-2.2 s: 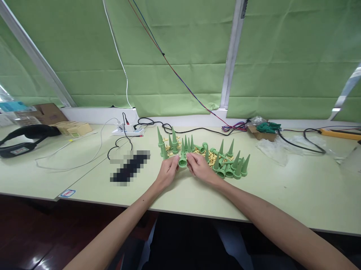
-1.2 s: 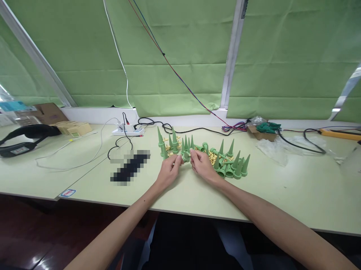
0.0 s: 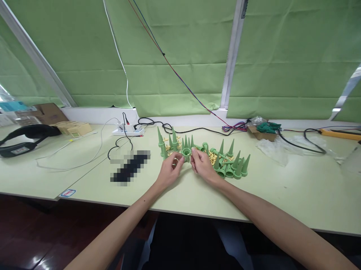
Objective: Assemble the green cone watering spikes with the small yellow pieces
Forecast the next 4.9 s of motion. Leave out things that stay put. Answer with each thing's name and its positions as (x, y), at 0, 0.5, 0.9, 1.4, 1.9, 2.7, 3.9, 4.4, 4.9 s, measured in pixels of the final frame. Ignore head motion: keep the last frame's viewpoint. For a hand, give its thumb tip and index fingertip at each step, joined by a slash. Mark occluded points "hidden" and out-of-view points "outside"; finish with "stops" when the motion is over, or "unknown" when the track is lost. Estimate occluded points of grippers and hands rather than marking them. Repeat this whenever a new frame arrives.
left hand: (184, 159)/(183, 160) (180, 155)/(180, 171) (187, 162)/(186, 162) (184, 158)/(184, 159) (182, 155)/(183, 169) (188, 163)/(184, 159) (182, 157)/(181, 168) (186, 161)/(186, 161) (183, 157)/(184, 162)
right hand: (192, 148)/(192, 162) (187, 154)/(191, 165) (188, 151)/(194, 166) (190, 150)/(194, 164) (187, 154)/(192, 165) (190, 150)/(194, 166) (186, 155)/(191, 166) (188, 153)/(194, 167) (182, 160)/(191, 170)

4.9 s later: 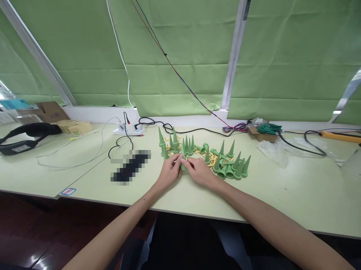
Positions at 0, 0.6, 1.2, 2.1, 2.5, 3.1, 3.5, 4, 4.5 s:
left hand: (184, 157)/(185, 162) (184, 158)/(185, 166) (184, 158)/(183, 167) (184, 158)/(183, 161) (188, 163)/(185, 165) (187, 165)/(185, 160) stops
right hand: (183, 160)/(191, 170) (180, 166)/(188, 174) (180, 167)/(188, 175) (186, 157)/(189, 165) (199, 162)/(194, 157) (199, 162)/(196, 154) (198, 162)/(197, 151) (198, 162)/(197, 156) (198, 165)/(194, 163)

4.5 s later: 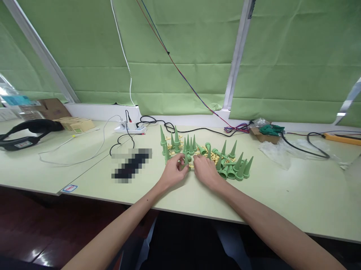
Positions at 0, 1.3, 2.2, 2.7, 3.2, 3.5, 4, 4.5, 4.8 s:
green cone watering spike: (186, 161) (185, 162) (184, 162) (184, 162) (184, 162) (184, 160) (182, 161) (179, 156) (179, 156)
small yellow valve body: (191, 166) (189, 164) hidden hidden hidden hidden (185, 160) stops
small yellow screw piece: hidden (195, 158) (184, 156) (184, 158) (189, 156) (191, 152) (190, 154) (189, 156) (189, 157)
left hand: (188, 166)/(186, 162) (185, 158)/(178, 159) (183, 157)/(183, 163) (181, 156)/(181, 162) (181, 155)/(181, 155) (189, 160)/(187, 161) (184, 155)/(184, 159) (181, 153)/(181, 152) (181, 153)/(181, 152)
right hand: (199, 165)/(195, 163) (196, 158)/(194, 159) (186, 157)/(189, 162) (186, 159)/(184, 161) (189, 156)/(186, 156) (192, 153)/(189, 153) (191, 155)/(189, 156) (190, 158)/(189, 160) (190, 158)/(189, 160)

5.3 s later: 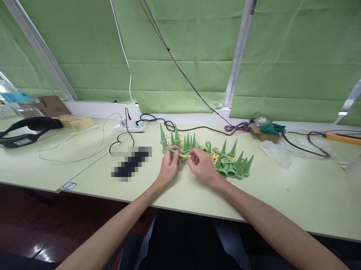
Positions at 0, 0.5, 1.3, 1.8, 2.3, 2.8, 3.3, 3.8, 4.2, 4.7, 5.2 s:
left hand: (179, 151)/(180, 150) (180, 151)/(179, 151) (181, 152)/(180, 153) (181, 153)/(180, 155) (181, 153)/(181, 155) (186, 158)/(183, 155) (185, 158)/(183, 156) (189, 158)/(185, 156) (189, 158)/(187, 157) (189, 160)/(189, 158) (189, 161)/(190, 159)
right hand: (190, 158)/(189, 159) (189, 159)/(188, 160) (186, 159)/(185, 161) (185, 162)/(184, 162) (186, 161)/(184, 161) (190, 155)/(185, 156) (189, 155)/(186, 157) (190, 154)/(185, 156) (189, 153)/(188, 156) (189, 153)/(193, 160) (189, 151)/(198, 164)

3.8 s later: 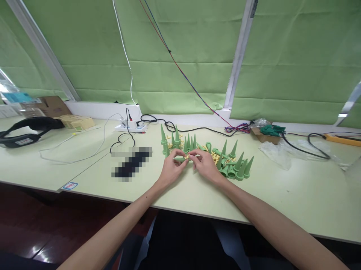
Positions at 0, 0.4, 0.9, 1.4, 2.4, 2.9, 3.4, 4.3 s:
right hand: (190, 155)/(186, 156) (190, 154)/(189, 157) (189, 154)/(193, 161) (189, 152)/(198, 165) (189, 154)/(190, 160) (190, 154)/(192, 163) (190, 156)/(192, 164) (188, 158)/(188, 160)

